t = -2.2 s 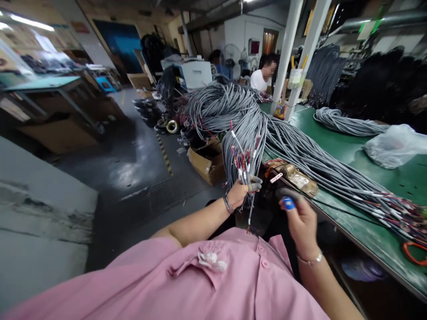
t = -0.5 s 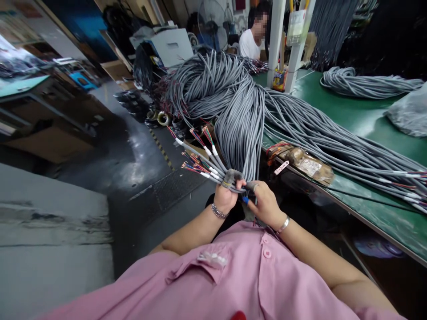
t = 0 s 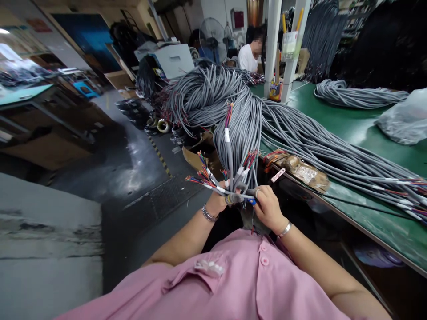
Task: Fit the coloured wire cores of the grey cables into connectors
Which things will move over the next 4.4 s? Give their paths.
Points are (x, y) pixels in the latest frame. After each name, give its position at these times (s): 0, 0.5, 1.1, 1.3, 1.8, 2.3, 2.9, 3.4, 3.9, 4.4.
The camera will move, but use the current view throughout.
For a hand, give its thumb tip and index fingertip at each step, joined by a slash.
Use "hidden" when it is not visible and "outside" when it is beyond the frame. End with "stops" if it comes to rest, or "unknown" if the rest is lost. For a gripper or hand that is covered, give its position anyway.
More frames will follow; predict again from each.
bunch of grey cables with coloured wire ends: (232, 185) (218, 178) (241, 179) (244, 185) (252, 186) (251, 183) (247, 178) (244, 179) stops
left hand: (241, 198)/(242, 188) (233, 183)/(237, 185) (257, 189)/(258, 190) (258, 197)/(257, 197) (262, 202)/(260, 193) (263, 198)/(259, 194) (260, 190)/(256, 194) (258, 187)/(256, 194) (258, 186)/(255, 191) (258, 186)/(255, 190)
right hand: (254, 200)/(250, 199) (255, 201)/(249, 196) (253, 207)/(250, 201) (261, 205)/(257, 199) (265, 194)/(265, 194) (265, 190)/(267, 193) (261, 186)/(260, 185) (262, 186)/(262, 187) (263, 188)/(264, 190) (263, 191)/(264, 193)

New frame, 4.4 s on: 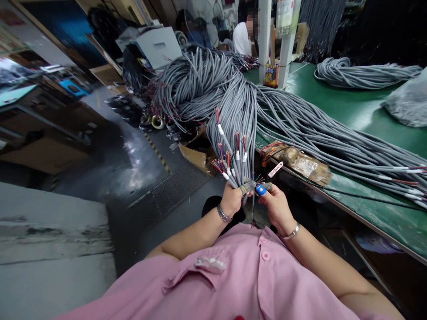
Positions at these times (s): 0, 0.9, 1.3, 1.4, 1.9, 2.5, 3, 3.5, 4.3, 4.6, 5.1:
bunch of grey cables with coloured wire ends: (237, 176) (252, 169) (255, 170) (257, 171) (252, 173) (254, 172) (248, 173) stops
left hand: (253, 183)/(251, 188) (267, 185)/(261, 186) (271, 185)/(264, 188) (271, 185)/(264, 188) (268, 187)/(261, 189) (272, 182)/(264, 188) (266, 183)/(261, 187) (266, 181)/(261, 187) stops
right hand: (259, 189)/(260, 190) (285, 167)/(276, 173) (284, 164)/(277, 168) (285, 164)/(277, 168) (284, 165)/(274, 169) (282, 164)/(277, 167) (284, 165)/(278, 167) (282, 166)/(276, 172) (288, 165)/(275, 169) (283, 167)/(276, 169) (284, 165)/(276, 170)

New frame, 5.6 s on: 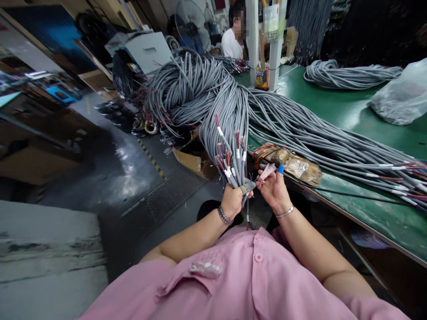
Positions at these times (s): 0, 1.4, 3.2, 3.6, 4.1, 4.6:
bunch of grey cables with coloured wire ends: (236, 176) (237, 178) (240, 187) (235, 185) (235, 183) (228, 181)
right hand: (279, 167)/(267, 170) (273, 165)/(267, 168) (252, 195)/(250, 191) (256, 193)/(256, 188) (253, 188)/(252, 189) (252, 192)/(254, 194)

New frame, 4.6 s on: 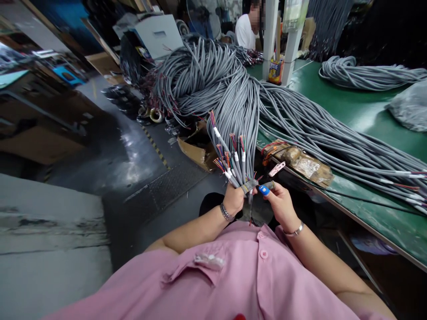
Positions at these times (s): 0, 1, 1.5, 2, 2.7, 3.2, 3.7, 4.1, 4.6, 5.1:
bunch of grey cables with coloured wire ends: (238, 176) (240, 177) (242, 176) (248, 172) (249, 173) (253, 168) (255, 168) (250, 173) (253, 183) (250, 180)
left hand: (255, 182)/(254, 187) (256, 183)/(255, 188) (258, 185)/(255, 189) (267, 181)/(263, 186) (265, 183)/(262, 188) (266, 183)/(263, 184) (268, 181)/(266, 182) (266, 186)/(262, 189) (268, 196)/(263, 198) (265, 191)/(262, 193)
right hand: (262, 189)/(263, 191) (263, 184)/(262, 185) (284, 177)/(272, 180) (288, 167)/(278, 173) (292, 165)/(277, 169) (286, 166)/(276, 169) (285, 163)/(275, 167) (289, 170)/(273, 174) (268, 189)/(266, 190) (267, 189)/(264, 186)

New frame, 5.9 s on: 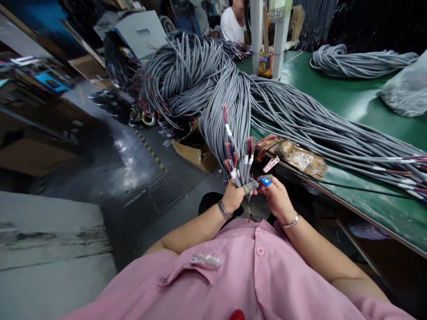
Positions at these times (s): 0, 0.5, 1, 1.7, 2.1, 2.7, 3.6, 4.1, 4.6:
bunch of grey cables with coloured wire ends: (241, 176) (242, 177) (241, 177) (242, 176) (242, 177) (241, 177) (240, 175) (237, 174) (245, 168)
right hand: (265, 180)/(261, 181) (265, 181)/(263, 180) (262, 181)/(260, 183) (268, 178)/(262, 182) (260, 186)/(260, 185) (259, 182)/(259, 184) (271, 178)/(265, 179) (276, 173)/(275, 178) (277, 159)/(270, 166)

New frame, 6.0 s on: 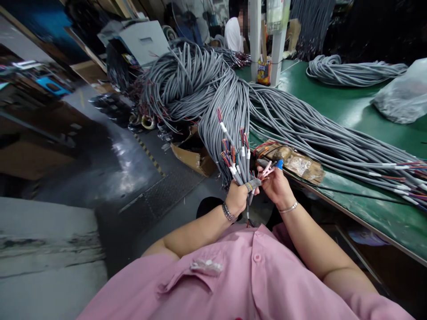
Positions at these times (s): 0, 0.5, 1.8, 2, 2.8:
bunch of grey cables with coloured wire ends: (241, 174) (242, 174) (241, 181) (244, 183) (241, 176)
left hand: (259, 181)/(257, 186) (260, 180)/(258, 186) (256, 188)/(254, 193) (260, 194)/(256, 193) (258, 185)/(254, 189)
right hand: (276, 164)/(264, 167) (277, 162)/(266, 168) (260, 188)/(260, 186) (258, 187)/(257, 189) (280, 168)/(266, 173)

